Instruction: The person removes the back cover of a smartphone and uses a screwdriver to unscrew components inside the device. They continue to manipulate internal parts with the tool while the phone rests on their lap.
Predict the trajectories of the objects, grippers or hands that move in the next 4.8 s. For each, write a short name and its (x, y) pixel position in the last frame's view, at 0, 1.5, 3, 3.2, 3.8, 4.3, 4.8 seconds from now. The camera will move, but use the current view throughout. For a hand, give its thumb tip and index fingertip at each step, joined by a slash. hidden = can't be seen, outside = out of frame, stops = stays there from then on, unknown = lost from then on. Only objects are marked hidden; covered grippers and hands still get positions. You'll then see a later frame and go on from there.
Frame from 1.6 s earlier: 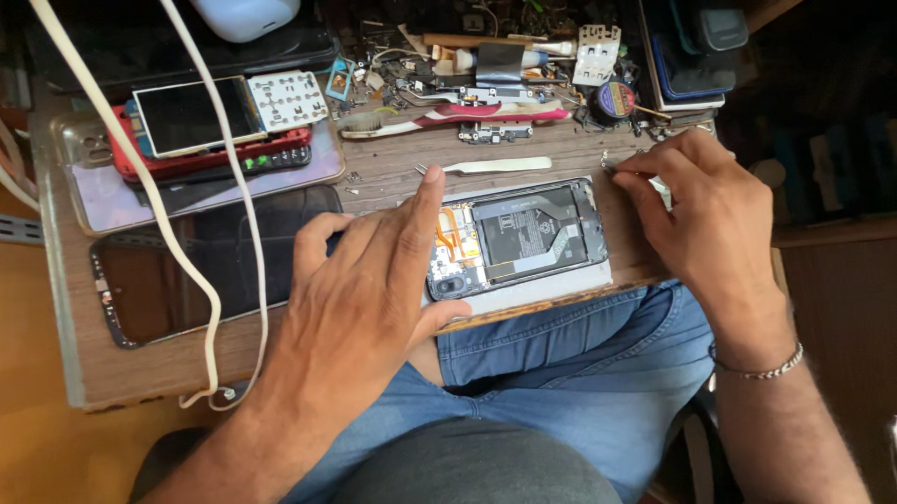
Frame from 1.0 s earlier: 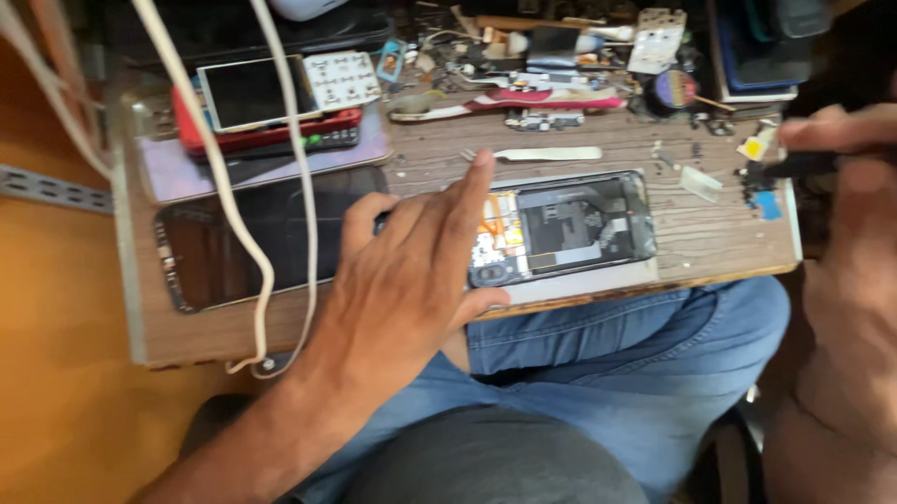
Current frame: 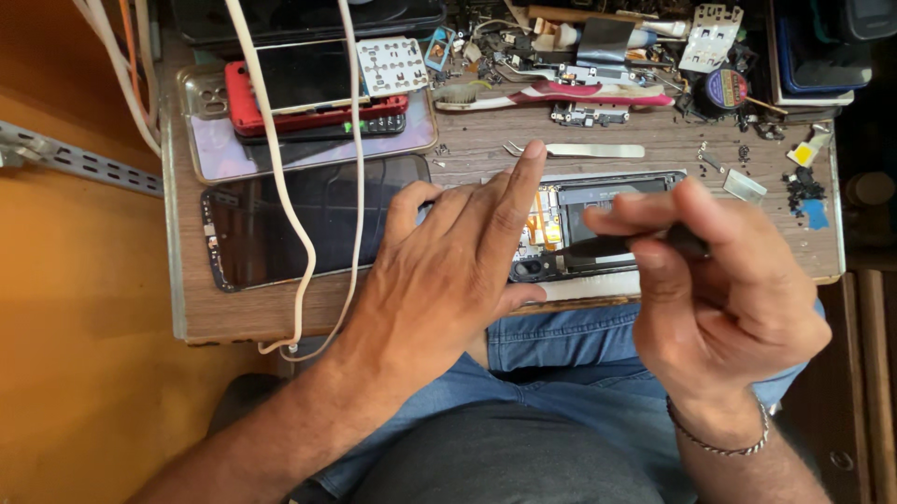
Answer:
black precision screwdriver: (624, 245) (620, 240) (630, 250) (631, 252) (606, 264) (618, 253) (644, 266)
left hand: (540, 310)/(528, 151) (565, 435)/(548, 416) (572, 445)/(562, 418) (569, 430)/(556, 423) (537, 321)/(517, 196) stops
right hand: (639, 231)/(678, 184) (622, 243)/(619, 183) (613, 256)/(639, 176) (595, 254)/(624, 183) (588, 267)/(631, 193) (619, 259)/(666, 187) (615, 265)/(665, 201)

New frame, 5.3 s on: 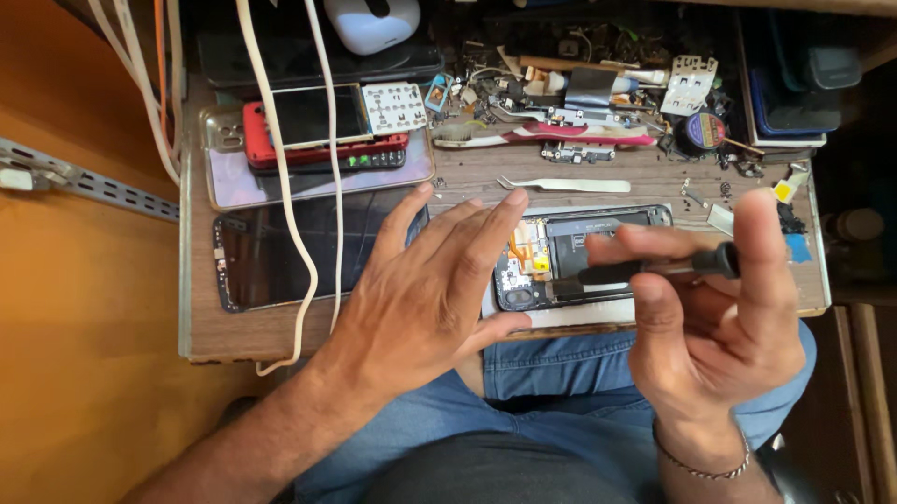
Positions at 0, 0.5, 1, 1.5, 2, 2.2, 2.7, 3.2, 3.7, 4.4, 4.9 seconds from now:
black precision screwdriver: (642, 270) (631, 285) (584, 303) (601, 319) (603, 296) (591, 300) (605, 291) (601, 296) (612, 304) (614, 288) (587, 288)
left hand: (528, 337)/(510, 202) (530, 336)/(507, 198) (531, 337)/(504, 198) (528, 334)/(500, 191) (528, 339)/(499, 195) (527, 336)/(499, 194) (529, 337)/(502, 191) (529, 340)/(500, 192) (530, 345)/(497, 186) (528, 338)/(494, 181) (527, 337)/(490, 174)
right hand: (639, 273)/(740, 215) (630, 291)/(722, 227) (606, 309)/(632, 263) (593, 305)/(595, 271) (606, 302)/(627, 250) (597, 298)/(625, 248) (610, 293)/(641, 231) (605, 297)/(646, 241) (606, 313)/(652, 247) (620, 294)/(684, 223) (593, 293)/(654, 220)

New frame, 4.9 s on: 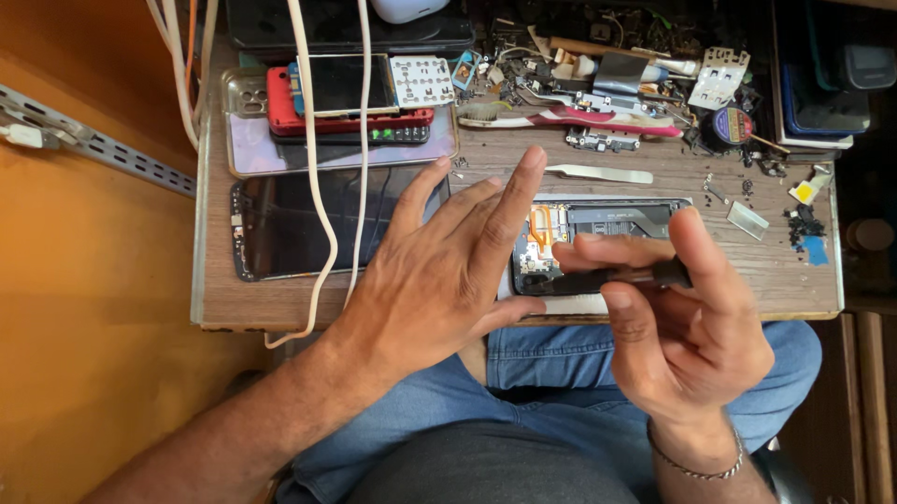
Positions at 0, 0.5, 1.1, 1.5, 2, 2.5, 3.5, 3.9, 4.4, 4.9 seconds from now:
black precision screwdriver: (611, 279) (581, 281) (554, 295) (566, 302) (568, 307) (571, 311) (555, 340) (548, 353) (585, 284) (578, 283)
left hand: (540, 327)/(525, 156) (542, 323)/(525, 152) (548, 329)/(515, 161) (547, 323)/(513, 165) (548, 320)/(519, 170) (545, 320)/(519, 170) (515, 331)/(503, 210) (520, 338)/(523, 196) (541, 320)/(524, 165) (542, 319)/(526, 143)
right hand: (615, 285)/(688, 212) (582, 284)/(620, 210) (526, 308)/(542, 270) (577, 297)/(565, 257) (564, 301)/(548, 265) (562, 307)/(557, 260) (532, 358)/(536, 316) (557, 368)/(561, 318) (570, 291)/(604, 223) (580, 288)/(636, 222)

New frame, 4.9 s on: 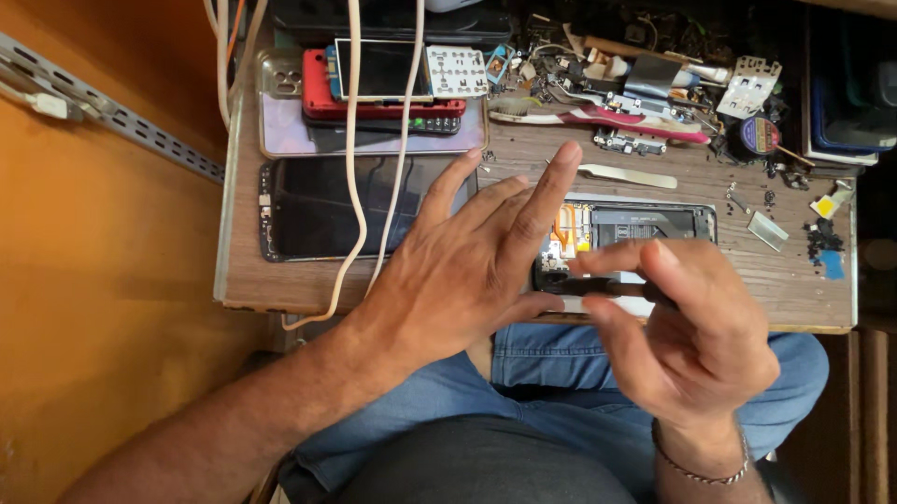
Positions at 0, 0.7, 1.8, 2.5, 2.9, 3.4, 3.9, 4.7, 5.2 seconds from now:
black precision screwdriver: (605, 287) (639, 240) outside outside (838, 251) (669, 283) (664, 281) (664, 278) (637, 230)
left hand: (562, 321)/(561, 146) (557, 320)/(560, 152) (751, 216)/(751, 213) (766, 211)/(761, 209) (592, 275)/(601, 144) (553, 332)/(561, 180) (548, 329)/(565, 196) (546, 322)/(553, 184) (544, 323)/(518, 150)
right hand: (606, 291)/(669, 228) (645, 244)/(735, 194) outside outside (776, 270)/outside (663, 290)/(779, 252) (655, 288)/(768, 240) (658, 286)/(773, 245) (633, 234)/(741, 174)

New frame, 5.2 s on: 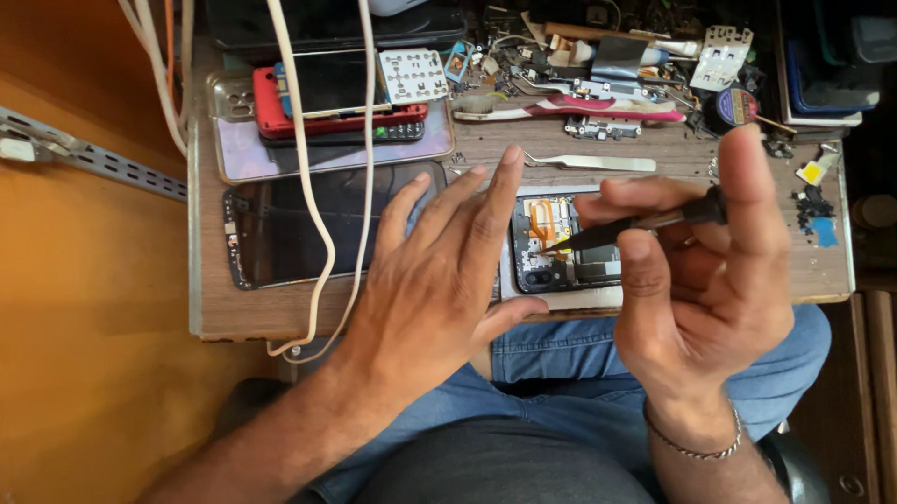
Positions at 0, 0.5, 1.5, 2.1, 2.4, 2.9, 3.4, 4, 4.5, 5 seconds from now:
black precision screwdriver: (634, 225) (618, 229) (583, 244) (588, 237) (592, 232) (608, 239) (627, 248) (615, 244) (606, 242) (628, 183)
left hand: (545, 323)/(504, 152) (541, 324)/(506, 155) (533, 320)/(498, 155) (535, 318)/(501, 156) (533, 319)/(499, 158) (540, 307)/(521, 147) (534, 299)/(524, 158) (535, 311)/(533, 169) (545, 321)/(520, 158) (538, 321)/(507, 150)
right hand: (630, 229)/(740, 162) (613, 233)/(710, 165) (581, 240)/(607, 166) (593, 246)/(633, 160) (601, 239)/(643, 155) (569, 249)/(593, 189) (602, 268)/(654, 181) (610, 255)/(648, 186) (612, 244)/(659, 163) (632, 185)/(722, 106)

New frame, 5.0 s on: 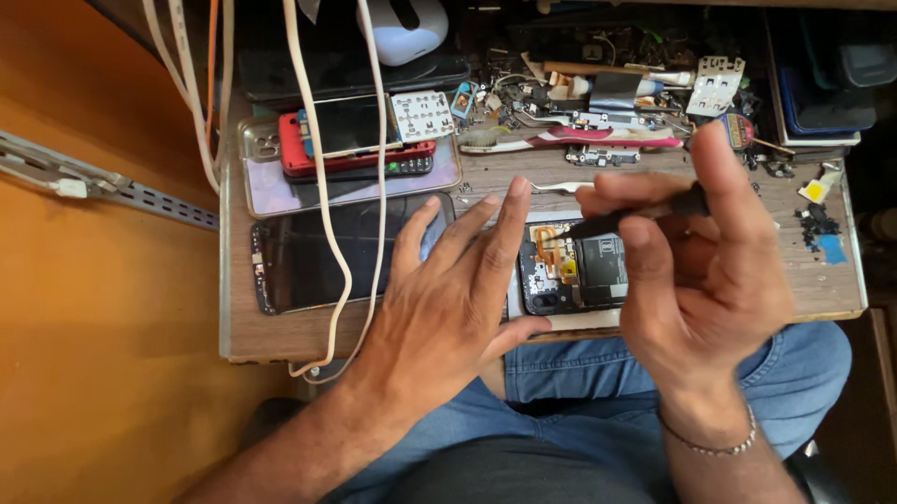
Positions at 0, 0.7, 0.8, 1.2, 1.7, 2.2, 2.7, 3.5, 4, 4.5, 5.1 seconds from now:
black precision screwdriver: (624, 216) (603, 207) (599, 207) (572, 231) (568, 219) (578, 208) (573, 215) (584, 215) (578, 210) (579, 202) (577, 210)
left hand: (545, 344)/(511, 187) (546, 345)/(513, 184) (547, 345)/(513, 184) (544, 341)/(504, 182) (542, 345)/(499, 182) (542, 346)/(498, 184) (540, 342)/(496, 183) (542, 346)/(499, 182) (542, 344)/(495, 180) stops
right hand: (628, 217)/(707, 148) (603, 204)/(666, 133) (600, 203)/(658, 130) (578, 227)/(585, 156) (569, 206)/(580, 151) (583, 205)/(606, 129) (569, 208)/(601, 132) (580, 206)/(619, 128) (578, 213)/(612, 135) (580, 201)/(614, 125) (565, 206)/(600, 136)

